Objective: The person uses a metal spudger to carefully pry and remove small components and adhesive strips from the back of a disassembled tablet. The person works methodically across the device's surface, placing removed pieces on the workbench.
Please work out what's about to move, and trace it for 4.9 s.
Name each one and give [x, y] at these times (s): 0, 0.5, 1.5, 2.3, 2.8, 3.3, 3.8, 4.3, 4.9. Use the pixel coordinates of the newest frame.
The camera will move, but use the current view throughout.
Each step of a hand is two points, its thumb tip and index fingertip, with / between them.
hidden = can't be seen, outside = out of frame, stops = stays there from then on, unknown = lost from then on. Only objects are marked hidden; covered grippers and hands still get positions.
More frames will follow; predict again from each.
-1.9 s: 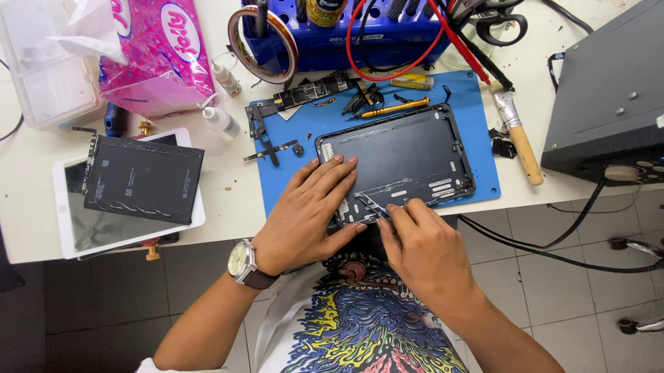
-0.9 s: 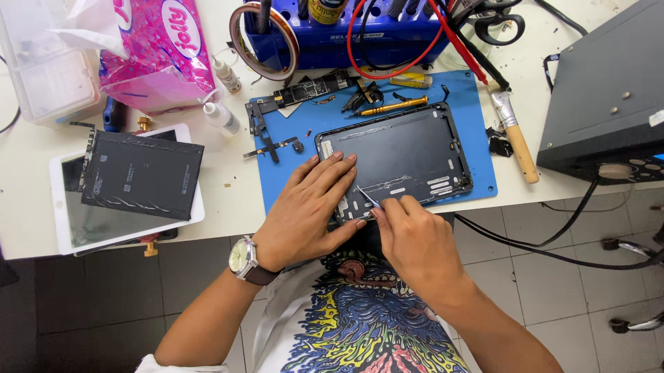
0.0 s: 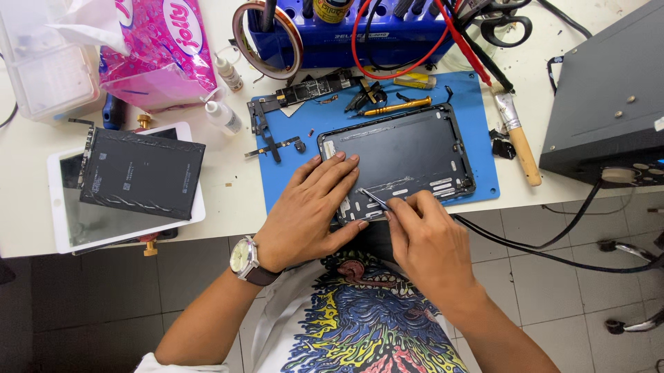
metal tweezers: [378, 201] [388, 196] [354, 183] [366, 179] [382, 170] [393, 161] [426, 148] [516, 123] [478, 141]
clear adhesive strip: [388, 184] [388, 184] hidden hidden [379, 181] [387, 176] [411, 166] [477, 134] [429, 164]
left hand: [366, 224]/[360, 172] [366, 224]/[360, 172] [361, 226]/[356, 170] [365, 224]/[357, 173] [366, 224]/[357, 171] [366, 226]/[357, 172] [368, 225]/[357, 171] [368, 224]/[358, 171] [392, 187]/[393, 146]
right hand: [389, 213]/[390, 205] [397, 211]/[398, 197] [366, 198]/[365, 187] [375, 191]/[375, 182] [381, 177]/[387, 175] [399, 165]/[402, 166] [428, 148]/[430, 154] [499, 114]/[503, 127] [446, 133]/[442, 145]

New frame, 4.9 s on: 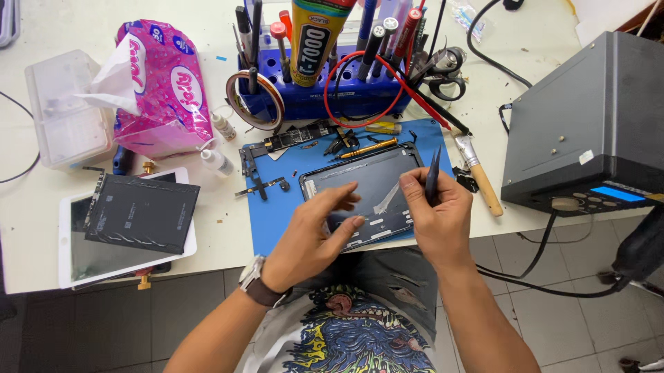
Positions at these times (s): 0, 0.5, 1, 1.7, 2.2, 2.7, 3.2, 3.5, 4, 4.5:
metal tweezers: [433, 178] [402, 224] [403, 210] [374, 219] [380, 221] [391, 236] [382, 246] [453, 218] [491, 186] [412, 212]
clear adhesive strip: [388, 199] [371, 204] [369, 213] [354, 212] [357, 234] [364, 235] [356, 240] hidden hidden hidden
left hand: [361, 220]/[360, 184] [369, 201]/[368, 185] [358, 213]/[370, 211] [346, 206]/[351, 202] [347, 236]/[356, 226] [352, 226]/[355, 245] [353, 232]/[346, 259] [371, 226]/[382, 249] [358, 207]/[371, 197] [331, 228]/[332, 212]
right hand: [406, 172]/[404, 182] [381, 207]/[380, 210] [372, 212]/[388, 199] [357, 224]/[350, 214] [356, 231]/[360, 233] [353, 251]/[359, 227] [355, 247]/[350, 236] [429, 211]/[426, 225] [471, 175]/[472, 177] [400, 209]/[406, 208]

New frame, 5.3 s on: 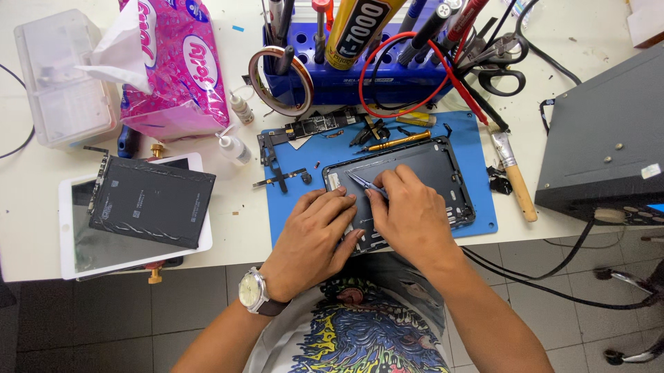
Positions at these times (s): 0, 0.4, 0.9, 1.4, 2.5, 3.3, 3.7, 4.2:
metal tweezers: [368, 185] [361, 183] [356, 181] [362, 178] [412, 158] [411, 177] [396, 173] [414, 158]
clear adhesive strip: [370, 165] [370, 165] [370, 165] [370, 165] [389, 154] [400, 156] [401, 154] [405, 148]
right hand: [371, 193]/[378, 192] [365, 193]/[373, 192] [364, 195]/[368, 185] [369, 187]/[372, 183] [420, 169]/[419, 165] [416, 187]/[419, 178] [400, 184]/[406, 174] [419, 168]/[422, 169]

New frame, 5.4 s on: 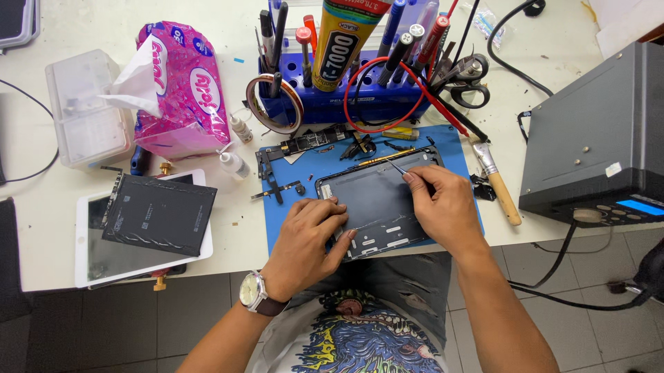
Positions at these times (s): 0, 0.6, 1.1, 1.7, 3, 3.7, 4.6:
metal tweezers: [400, 170] [413, 168] [413, 170] [415, 171] [429, 170] [424, 169] [422, 170]
left hand: [352, 230]/[347, 220] [357, 233]/[348, 222] [383, 171]/[377, 171] [392, 165]/[386, 168] [382, 171]/[390, 160] [380, 171]/[382, 174] [390, 164]/[383, 166]
right hand: [408, 170]/[400, 177] [420, 168]/[412, 176] [420, 170]/[412, 176] [424, 174]/[415, 178] [438, 174]/[428, 174] [433, 174]/[425, 175] [431, 174]/[423, 174]

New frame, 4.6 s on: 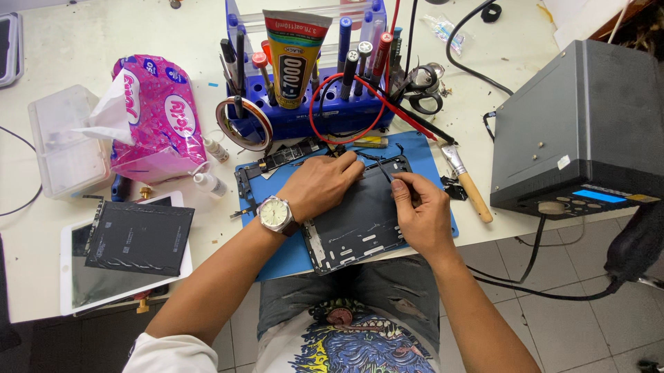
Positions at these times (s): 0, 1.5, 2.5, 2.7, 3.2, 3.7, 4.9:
metal tweezers: [387, 176] [388, 198] [402, 193] [400, 188] [408, 197] [469, 189] [367, 227]
dark tablet back housing: [361, 213] [345, 238] [363, 219] [363, 219] [363, 219] [363, 219] [352, 228]
clear adhesive strip: [369, 167] [350, 177] [369, 185] [372, 174] hidden hidden hidden
left hand: [358, 172]/[352, 175] [349, 176]/[356, 186] [369, 181]/[381, 192] [373, 172]/[375, 187] [374, 167]/[373, 202] [392, 181]/[390, 194] [330, 327]/[336, 229]
right hand: [395, 180]/[389, 180] [361, 203]/[373, 182] [373, 187]/[372, 181] [374, 185]/[370, 169] [384, 194]/[384, 171] [445, 171]/[439, 190] [361, 231]/[361, 226]

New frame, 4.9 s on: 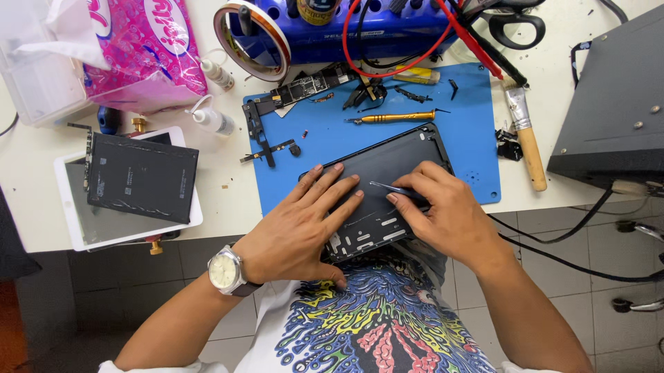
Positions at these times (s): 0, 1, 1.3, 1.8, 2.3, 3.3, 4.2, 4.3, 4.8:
metal tweezers: [399, 192] [357, 233] [364, 234] [360, 226] [451, 176] [499, 206] [484, 202] [480, 203] [487, 207]
dark tablet back housing: [382, 194] [384, 202] [383, 204] [382, 202] [376, 197] [410, 195] [394, 199] [392, 198] [395, 189]
left hand: [347, 291]/[363, 192] [346, 284]/[347, 184] [344, 287]/[344, 182] [347, 285]/[344, 182] [341, 281]/[357, 196] [463, 184]/[456, 196] [469, 157]/[458, 145] [459, 162]/[457, 146] [443, 242]/[446, 172]
right hand: [392, 196]/[391, 189] [369, 241]/[377, 243] [374, 242]/[383, 238] [370, 235]/[382, 235] [428, 182]/[447, 160] [487, 202]/[483, 199] [453, 205]/[474, 192] [455, 203]/[469, 192] [476, 205]/[469, 186]

